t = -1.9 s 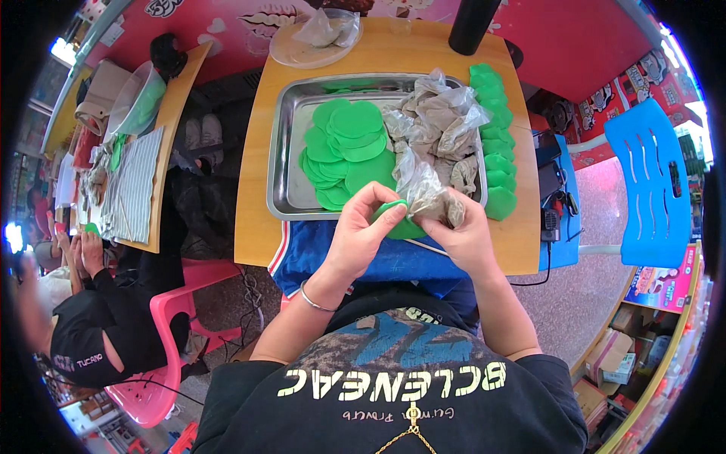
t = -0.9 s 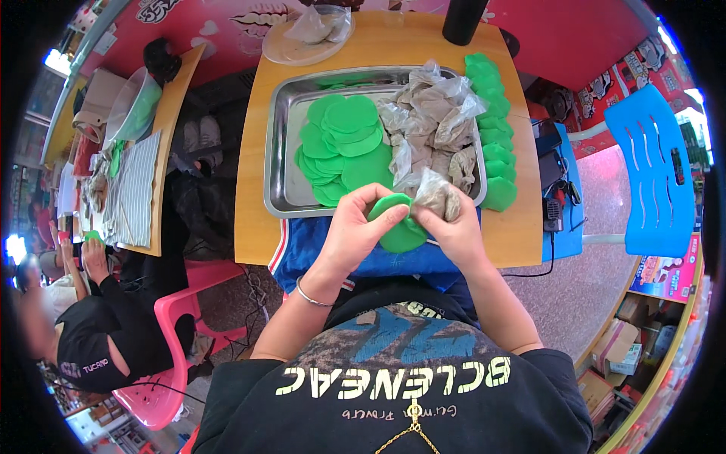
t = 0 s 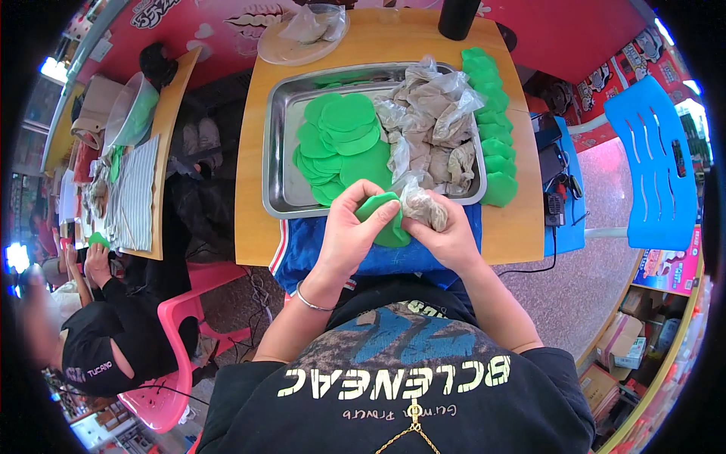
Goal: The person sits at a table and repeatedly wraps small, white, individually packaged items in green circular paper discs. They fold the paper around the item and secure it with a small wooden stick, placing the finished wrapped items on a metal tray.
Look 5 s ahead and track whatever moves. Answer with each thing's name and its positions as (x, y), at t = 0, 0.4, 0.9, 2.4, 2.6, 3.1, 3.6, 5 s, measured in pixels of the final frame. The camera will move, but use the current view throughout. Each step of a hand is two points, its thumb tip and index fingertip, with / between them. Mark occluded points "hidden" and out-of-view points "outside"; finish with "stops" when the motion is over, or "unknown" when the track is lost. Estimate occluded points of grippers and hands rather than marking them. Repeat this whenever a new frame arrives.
small clear packet of beige filling: (422, 207) (424, 215) (418, 233) (424, 207) (413, 214) (410, 213) hidden (418, 211)
left hand: (398, 202)/(388, 204) (401, 209)/(391, 207) (403, 220)/(398, 214) (387, 202)/(388, 199) (384, 201)/(384, 199) (388, 203)/(389, 202) (395, 215)/(397, 211) (385, 201)/(390, 205)
right hand: (405, 222)/(403, 210) (406, 230)/(406, 221) (404, 243)/(400, 227) (413, 212)/(415, 200) (408, 214)/(411, 205) (410, 222)/(407, 213) (409, 235)/(407, 226) (424, 218)/(417, 205)

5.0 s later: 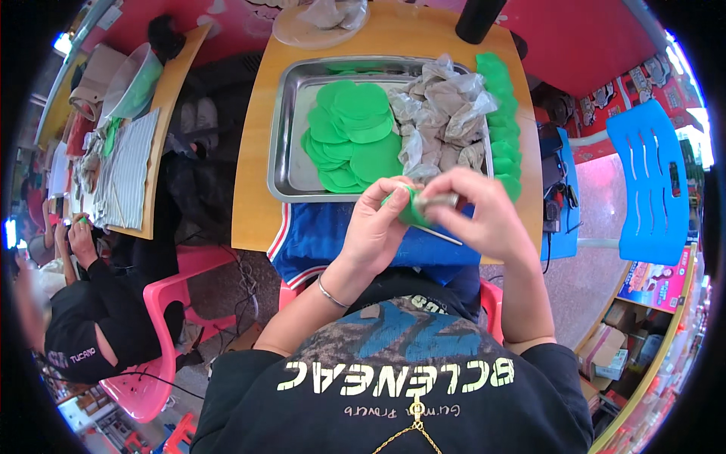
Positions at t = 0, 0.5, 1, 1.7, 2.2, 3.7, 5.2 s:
green round fabric pouch: (407, 207) (396, 202) (404, 182) (399, 205) (401, 197) (412, 182) (403, 179)
small clear packet of beige filling: (433, 201) (427, 200) (439, 182) (421, 196) (421, 192) stops
left hand: (400, 189)/(405, 193) (418, 200)/(415, 199) (420, 199)/(413, 164) (396, 182)/(400, 180) (409, 179)/(411, 185) (401, 167)/(427, 169) (388, 176)/(400, 161)
right hand: (439, 208)/(433, 195) (426, 203)/(429, 190) (429, 196)/(443, 179) (421, 202)/(429, 187) (418, 206)/(430, 190) (440, 192)/(432, 173) (411, 217)/(422, 202)

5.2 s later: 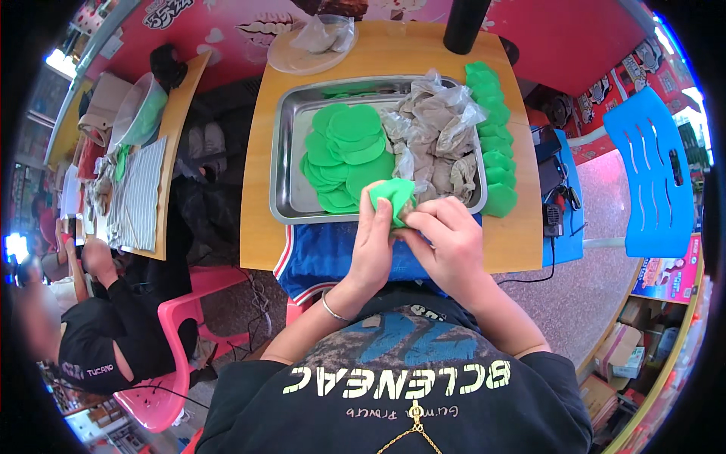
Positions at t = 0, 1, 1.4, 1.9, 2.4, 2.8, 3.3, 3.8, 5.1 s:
green round fabric pouch: (392, 200) (413, 217) (414, 215) (408, 207) (396, 214) (406, 209) (408, 212) (427, 222) (497, 213)
small clear packet of beige filling: (407, 210) (423, 219) (428, 217) hidden hidden hidden hidden hidden hidden
left hand: (379, 198)/(391, 182) (423, 228)/(422, 198) (415, 222)/(413, 192) (388, 202)/(398, 186) (384, 205)/(402, 196) (395, 203)/(407, 190) (400, 204)/(402, 196) (383, 191)/(428, 188) (372, 166)/(370, 144)
right hand: (401, 236)/(411, 221) (430, 237)/(439, 232) (429, 236)/(444, 225) (415, 232)/(429, 219) (408, 237)/(414, 223) (414, 227)/(425, 218) (421, 205)/(431, 202) (433, 208)/(438, 206) (503, 206)/(515, 185)

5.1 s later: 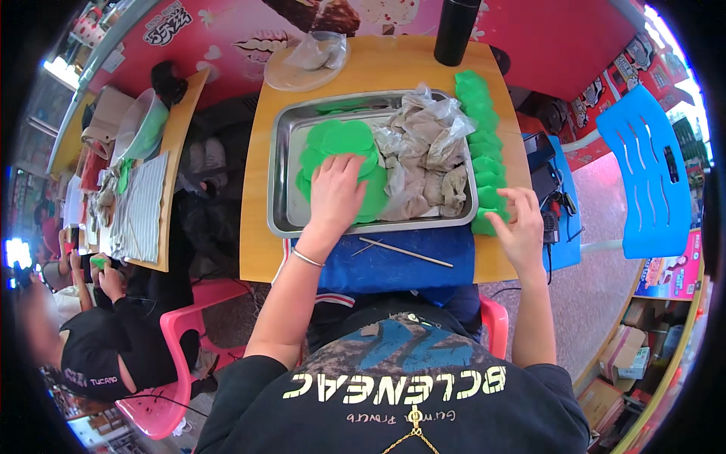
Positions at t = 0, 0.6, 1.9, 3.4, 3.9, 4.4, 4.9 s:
green round fabric pouch: (344, 159) (372, 183) (393, 197) (385, 199) (392, 212) (385, 203) (379, 225)
left hand: (364, 181)/(362, 159) (348, 175)/(350, 173) (402, 233)/(372, 211) (378, 199)/(379, 198) (382, 214)/(387, 215) (382, 204)/(382, 204) (358, 225)/(373, 228)
right hand: (493, 215)/(504, 194) (399, 224)/(392, 211) (403, 218)/(407, 203) (398, 208)/(404, 200) (404, 217)/(409, 208) (398, 220)/(403, 210) (394, 211)/(405, 210)

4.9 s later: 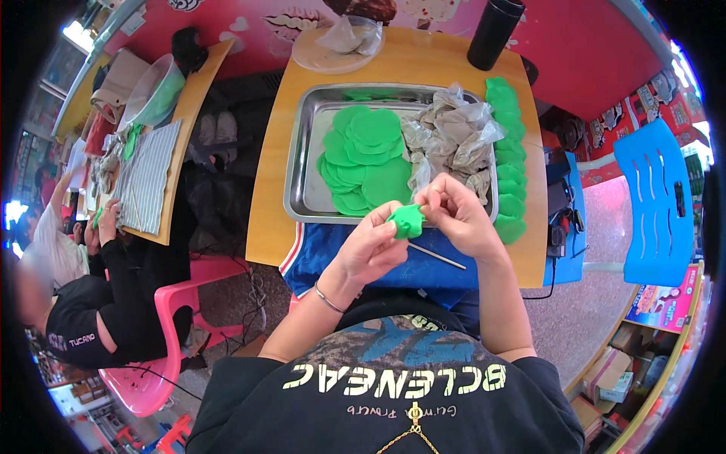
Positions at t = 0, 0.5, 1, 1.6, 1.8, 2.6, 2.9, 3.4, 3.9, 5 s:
green round fabric pouch: (407, 220) (420, 219) (415, 212) (411, 202) (423, 215) (422, 224) (443, 201) (424, 217) (413, 223) (411, 220)
thin wooden stick: (429, 253) (429, 253) (429, 253) (429, 253) (429, 253) (429, 253) (429, 253) (429, 253) (429, 253) (439, 230)
left hand: (387, 218)/(402, 223) (408, 217)/(417, 222) (392, 206)/(407, 205) (409, 212)/(413, 207) (424, 231)/(425, 219) (418, 249)/(420, 238) (419, 227)/(412, 192) (407, 200)/(407, 201) (400, 202)/(399, 203) (390, 214)/(399, 203)
right hand: (422, 207)/(434, 208) (433, 208)/(434, 202) (430, 204)/(428, 208) (431, 202)/(431, 196) (432, 197)/(432, 197) (428, 224)/(426, 196) (453, 200)/(459, 165) (419, 218)/(433, 202) (470, 186)/(472, 187) (458, 242)/(452, 224)

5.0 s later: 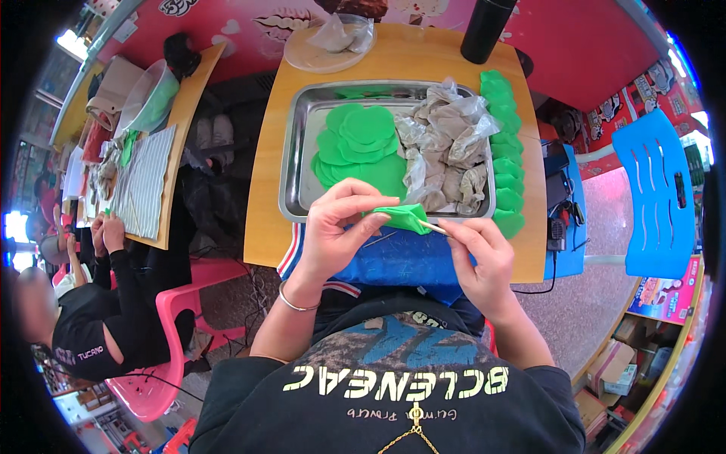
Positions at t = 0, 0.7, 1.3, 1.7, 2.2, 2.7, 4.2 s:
green round fabric pouch: (405, 218) (405, 227) (416, 251) (434, 232) (422, 232) (419, 225) (407, 225)
left hand: (383, 212)/(392, 201) (396, 219)/(399, 199) (393, 266)/(418, 207) (405, 226)/(417, 215) (412, 228)/(418, 210) (411, 214)/(420, 202) (402, 219)/(402, 205)
right hand: (454, 238)/(447, 221) (436, 246)/(428, 231) (431, 251)/(418, 251) (442, 240)/(441, 219) (435, 241)/(431, 222) (437, 237)/(434, 223) (432, 235)/(429, 206)

